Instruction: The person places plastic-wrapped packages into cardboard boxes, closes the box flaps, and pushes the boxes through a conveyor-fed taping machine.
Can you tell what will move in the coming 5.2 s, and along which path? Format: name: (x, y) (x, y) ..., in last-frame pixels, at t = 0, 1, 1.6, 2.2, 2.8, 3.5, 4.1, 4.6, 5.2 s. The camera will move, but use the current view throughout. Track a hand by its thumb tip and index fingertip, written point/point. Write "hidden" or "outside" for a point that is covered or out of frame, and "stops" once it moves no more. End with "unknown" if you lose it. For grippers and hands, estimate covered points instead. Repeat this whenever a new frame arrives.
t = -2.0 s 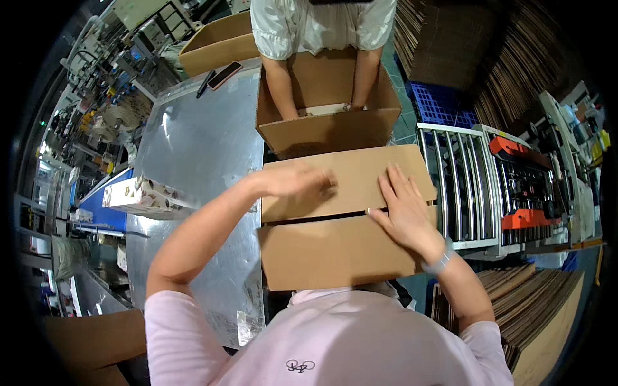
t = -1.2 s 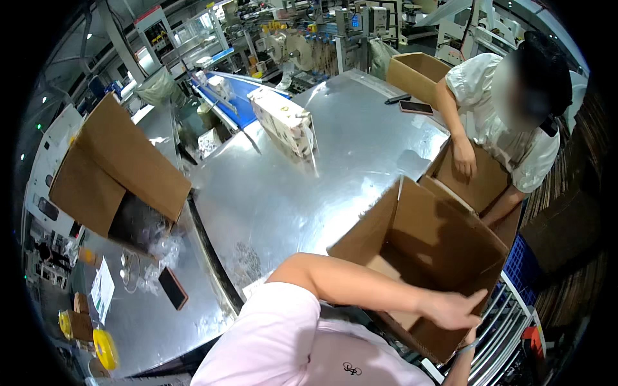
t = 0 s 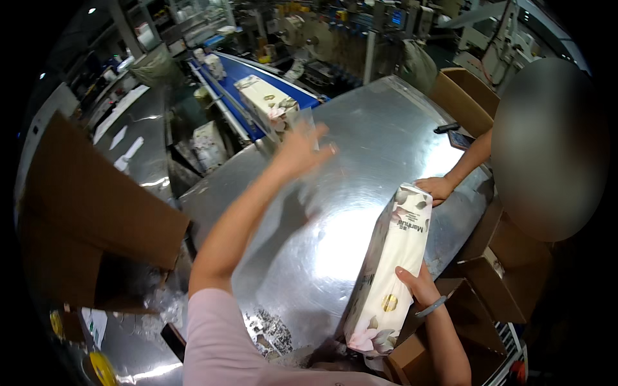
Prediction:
floral wrapped tissue package: (391, 270) (520, 282) (419, 370) (396, 354) (394, 351) (397, 352) stops
floral wrapped tissue package: (267, 104) (436, 205) (464, 359) (426, 346) (416, 339) stops
floral wrapped tissue package: (214, 66) (214, 66) (214, 66) (214, 66) (339, 181) (448, 367) (440, 325) hidden hidden
left hand: (334, 153)/(325, 131) (391, 318)/(406, 260) (455, 357)/(455, 341) (450, 336)/(448, 327) (339, 212)/(335, 195) (430, 374)/(463, 359) (398, 322)/(404, 316) (316, 299)/(314, 282) (182, 301)/(167, 290)
right hand: (398, 270)/(406, 248) (454, 351)/(488, 296) (403, 362)/(400, 355) (392, 351)/(395, 353) (411, 339)/(416, 334) (391, 342)/(408, 328) (408, 340)/(409, 332) (416, 336)/(430, 326) (433, 316)/(434, 321)

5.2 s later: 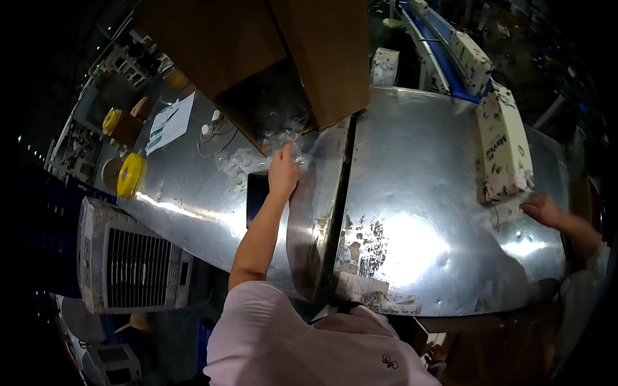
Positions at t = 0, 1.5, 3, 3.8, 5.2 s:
brown cardboard box: (459, 352) (459, 352) (445, 375) (451, 372) (442, 360)
clear plastic adhesive hook: (288, 150) (459, 342) hidden hidden hidden
left hand: (298, 160)/(293, 141) (459, 341)/(459, 336) (452, 333)/(478, 319) (451, 334)/(468, 318) (524, 307)/(561, 311)
right hand: (441, 350)/(439, 354) (424, 353)/(420, 357) unknown

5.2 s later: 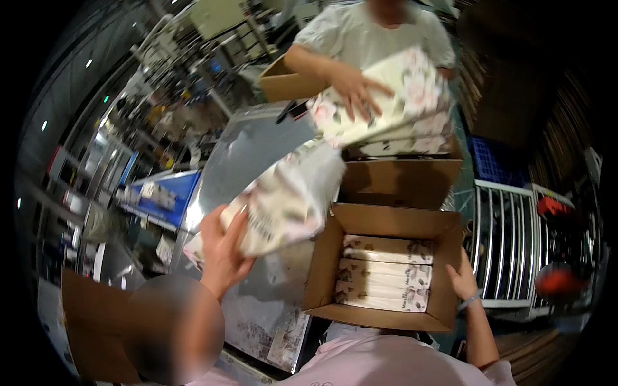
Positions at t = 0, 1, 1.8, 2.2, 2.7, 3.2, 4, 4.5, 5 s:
brown cardboard box: (384, 268) (407, 266) (389, 267) (386, 264) (392, 272) stops
floral wrapped tissue package: (270, 207) (382, 303) (382, 303) (382, 303) (382, 303) (382, 303) (382, 303) (382, 303) hidden
floral wrapped tissue package: (157, 195) (191, 210) (258, 203) (392, 254) (385, 267) (382, 272) (390, 280) (393, 269) hidden
floral wrapped tissue package: hidden (225, 206) (225, 206) (225, 206) (225, 206) (211, 222) (404, 240) (395, 242) hidden
left hand: (255, 250)/(246, 213) (222, 185)/(212, 179) (261, 225)/(266, 188) (370, 272)/(406, 253) (326, 206)/(325, 182) (233, 234)/(226, 219) (377, 262)/(405, 245) (332, 260)/(322, 237) (355, 242)/(356, 224)
right hand: (448, 266)/(459, 242) (472, 252)/(472, 243) (459, 258)/(458, 249) (457, 253)/(456, 242) (467, 260)/(477, 245) (392, 290)/(404, 258) (386, 296)/(390, 265) (432, 326)/(447, 280) (445, 267)/(447, 262)

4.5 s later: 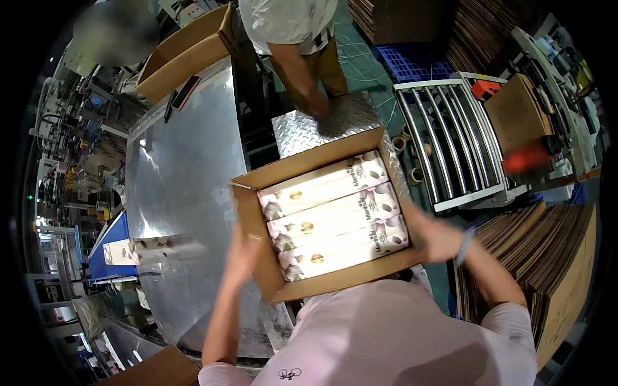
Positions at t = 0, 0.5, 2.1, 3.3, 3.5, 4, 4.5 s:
brown cardboard box: (326, 217) (333, 215) (527, 106) hidden hidden hidden hidden
brown cardboard box: hidden hidden (568, 280) (428, 208) (355, 179) (353, 184) (343, 203)
left hand: (265, 237)/(245, 217) (281, 205)/(273, 185) (388, 112)/(387, 117) (175, 246)/(150, 248) (319, 239)/(291, 190) (219, 213)/(203, 199) (321, 185)/(308, 148)
right hand: (406, 261)/(400, 205) (394, 186)/(393, 180) (585, 197)/(585, 207) unknown

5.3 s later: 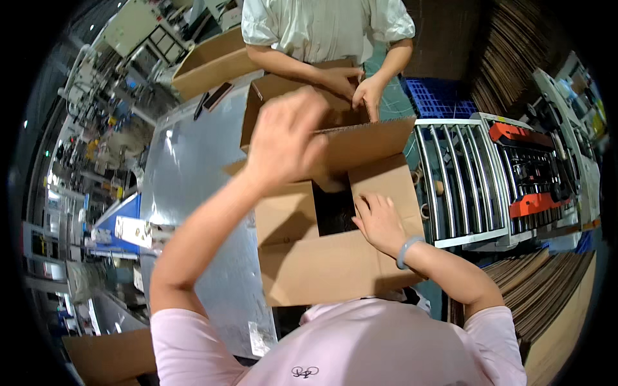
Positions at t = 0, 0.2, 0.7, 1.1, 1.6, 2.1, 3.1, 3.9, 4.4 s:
brown cardboard box: (336, 222) (339, 228) (434, 213) (338, 208) (336, 220) (297, 243) stops
bunch of clear adhesive hooks: hidden hidden (204, 385) (204, 385) (204, 385) (204, 385) (204, 385) (208, 382) (209, 364)
left hand: (324, 162)/(330, 126) (328, 239)/(333, 219) (346, 229)/(342, 225) (428, 225)/(410, 198) (273, 251)/(264, 229) (252, 260)/(225, 248) outside (197, 372)/(187, 380) (204, 376)/(210, 384)
right hand: (359, 226)/(356, 211) (357, 252)/(349, 230) (497, 186)/(483, 185) (427, 207)/(421, 207) (401, 201)/(411, 172) (289, 157)/(272, 130) (214, 126)/(209, 143) (220, 122)/(226, 145) (230, 145)/(243, 175)

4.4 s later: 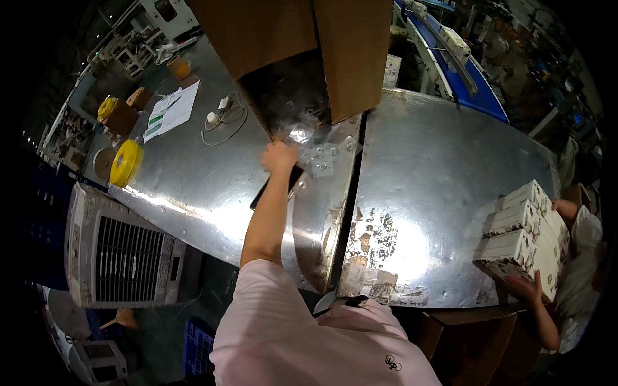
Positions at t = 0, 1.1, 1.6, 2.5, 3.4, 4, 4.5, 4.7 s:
floral wrapped tissue package: (455, 43) (455, 43) (455, 43) (455, 43) (455, 43) (543, 173) (559, 214) (558, 220)
floral wrapped tissue package: hidden (484, 81) (484, 81) (484, 81) (484, 81) (484, 81) (518, 181) (517, 206)
bunch of clear adhesive hooks: (314, 157) (391, 172) (398, 171) (393, 165) (384, 149) (384, 149) (384, 149) hidden
left hand: (296, 144)/(280, 145) (409, 170)/(401, 150) (360, 142)/(359, 133) (397, 166)/(393, 146) (437, 172)/(436, 169) (474, 131)/(476, 108) (509, 208)/(520, 178) (519, 189)/(529, 160)
right hand: (536, 268)/(512, 276) (555, 337)/(561, 326) outside/(498, 383) outside outside (501, 227)/(521, 203) (514, 250)/(534, 248) (514, 253)/(535, 250)

